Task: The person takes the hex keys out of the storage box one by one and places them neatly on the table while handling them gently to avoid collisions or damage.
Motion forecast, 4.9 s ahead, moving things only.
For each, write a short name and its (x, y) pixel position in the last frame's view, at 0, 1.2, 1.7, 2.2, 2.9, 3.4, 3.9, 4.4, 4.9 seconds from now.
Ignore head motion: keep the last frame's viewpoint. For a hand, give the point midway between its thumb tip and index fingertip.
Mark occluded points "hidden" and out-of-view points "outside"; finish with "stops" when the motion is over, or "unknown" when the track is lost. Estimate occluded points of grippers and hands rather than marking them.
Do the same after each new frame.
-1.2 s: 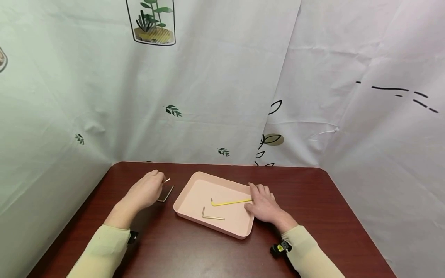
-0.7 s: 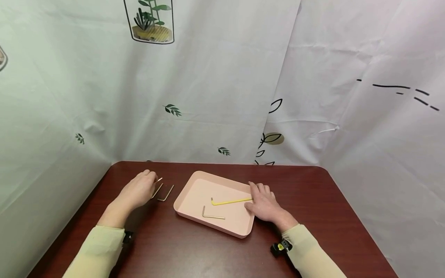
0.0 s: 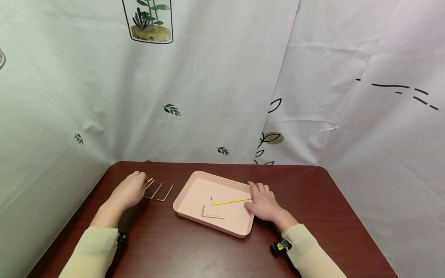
silver hex key: (148, 181) (138, 184) (138, 185) (140, 185) (139, 183) (140, 183) (138, 184) (136, 186) (134, 188)
left hand: (139, 186) (128, 188) (128, 189) (129, 189) (129, 187) (129, 187) (134, 184) (147, 181) (162, 182)

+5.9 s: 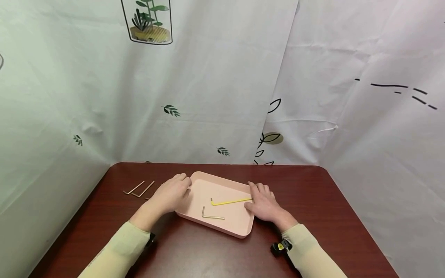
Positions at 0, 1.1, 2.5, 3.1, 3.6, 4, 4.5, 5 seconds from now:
left hand: (184, 191) (197, 204) (205, 210) stops

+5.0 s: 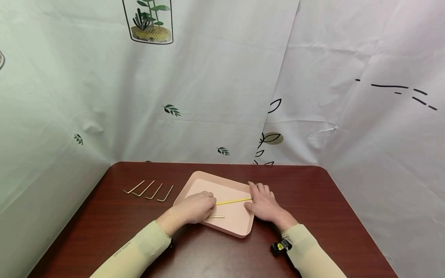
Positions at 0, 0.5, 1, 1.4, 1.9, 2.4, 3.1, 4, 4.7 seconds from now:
silver hex key: (212, 217) (214, 217) (215, 217) (215, 214) (215, 213) (215, 213) (215, 211) (215, 210) (214, 206)

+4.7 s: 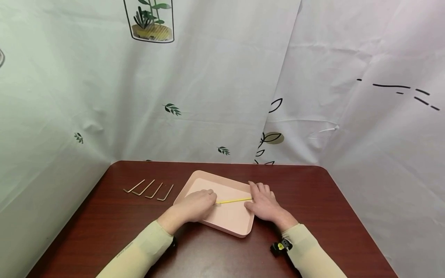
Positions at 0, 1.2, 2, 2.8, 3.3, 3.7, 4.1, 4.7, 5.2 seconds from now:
silver hex key: (215, 205) (200, 195) (188, 192) (173, 186) (166, 185) (160, 184) (156, 183) (145, 182) (140, 181)
left hand: (207, 207) (192, 197) (179, 194) (163, 191) (156, 191) (151, 191) (145, 189) (134, 188) (128, 187)

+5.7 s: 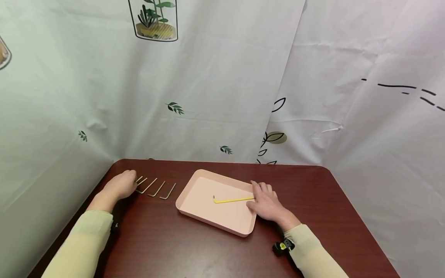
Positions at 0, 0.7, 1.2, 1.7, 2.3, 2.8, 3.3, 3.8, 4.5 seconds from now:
left hand: (126, 185) (122, 183) (124, 182) (124, 183) (137, 178) (155, 176) (173, 179) (183, 181) (197, 186)

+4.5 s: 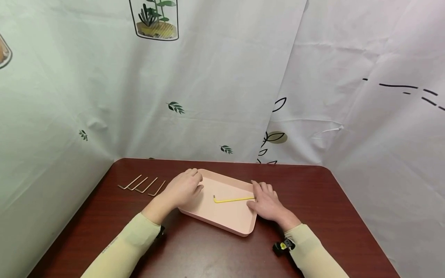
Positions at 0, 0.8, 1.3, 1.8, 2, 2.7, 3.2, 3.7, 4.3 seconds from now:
left hand: (197, 185) (210, 193) (215, 197) (217, 200) (218, 201) (220, 201) (221, 201) stops

